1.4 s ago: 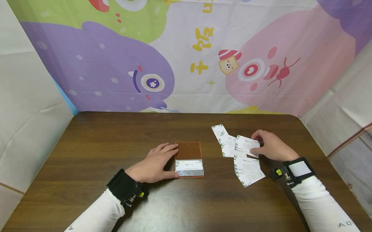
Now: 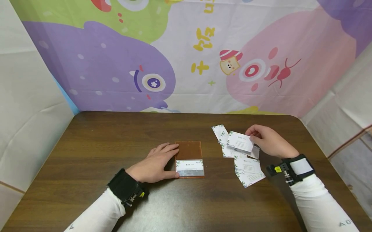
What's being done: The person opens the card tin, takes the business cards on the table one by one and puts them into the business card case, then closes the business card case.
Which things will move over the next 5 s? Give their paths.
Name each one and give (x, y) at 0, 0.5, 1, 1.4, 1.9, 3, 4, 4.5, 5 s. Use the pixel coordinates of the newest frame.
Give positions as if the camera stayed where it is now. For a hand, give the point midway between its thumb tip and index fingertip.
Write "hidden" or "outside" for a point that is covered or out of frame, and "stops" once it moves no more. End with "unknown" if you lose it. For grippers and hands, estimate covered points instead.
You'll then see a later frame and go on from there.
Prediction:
white business card with leaf print: (240, 142) (231, 139) (221, 138) (213, 139) (204, 142) (190, 153) (190, 162) (190, 164) (190, 166)
right hand: (243, 136) (235, 134) (225, 132) (218, 132) (209, 135) (193, 144) (193, 151) (193, 155) (193, 157)

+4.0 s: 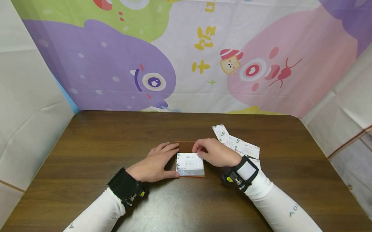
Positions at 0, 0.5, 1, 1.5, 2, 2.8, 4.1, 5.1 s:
right hand: (193, 151) (193, 154) (193, 157) (194, 158) (193, 158) (205, 154) (242, 145) (246, 148)

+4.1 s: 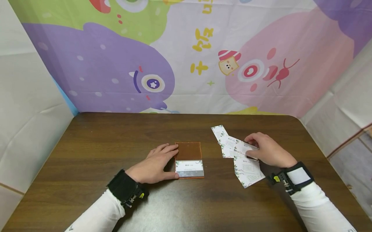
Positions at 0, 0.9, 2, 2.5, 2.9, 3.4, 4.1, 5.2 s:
white business card with leaf print: (245, 149) (247, 149) (240, 144) (230, 142) (220, 141) (207, 143) (193, 150) (189, 161)
right hand: (241, 146) (245, 149) (243, 139) (234, 135) (224, 135) (212, 136) (198, 141) (193, 150)

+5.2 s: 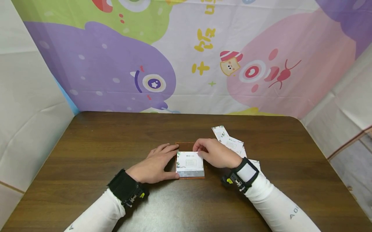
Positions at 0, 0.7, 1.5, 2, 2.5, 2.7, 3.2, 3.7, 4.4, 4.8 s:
right hand: (194, 150) (193, 154) (193, 158) (194, 159) (195, 158) (198, 156) (209, 154) (224, 152) (241, 156) (246, 160)

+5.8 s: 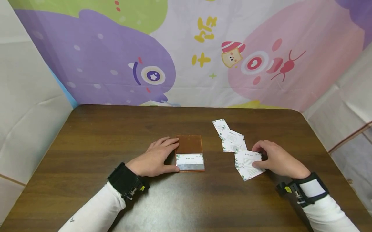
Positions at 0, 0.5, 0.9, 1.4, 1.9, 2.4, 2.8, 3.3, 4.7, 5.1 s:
white business card with leaf print: (248, 159) (248, 159) (246, 155) (239, 148) (229, 145) (216, 144) (206, 145) (196, 146) (189, 157) (190, 159)
right hand: (247, 156) (250, 151) (249, 148) (242, 143) (232, 138) (220, 135) (211, 134) (201, 137) (193, 147) (193, 149)

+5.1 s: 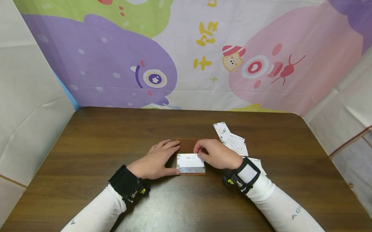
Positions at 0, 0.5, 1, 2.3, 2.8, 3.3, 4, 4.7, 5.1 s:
right hand: (194, 152) (194, 154) (194, 155) (212, 153) (223, 154) (234, 156) (247, 160) (250, 165) (250, 164)

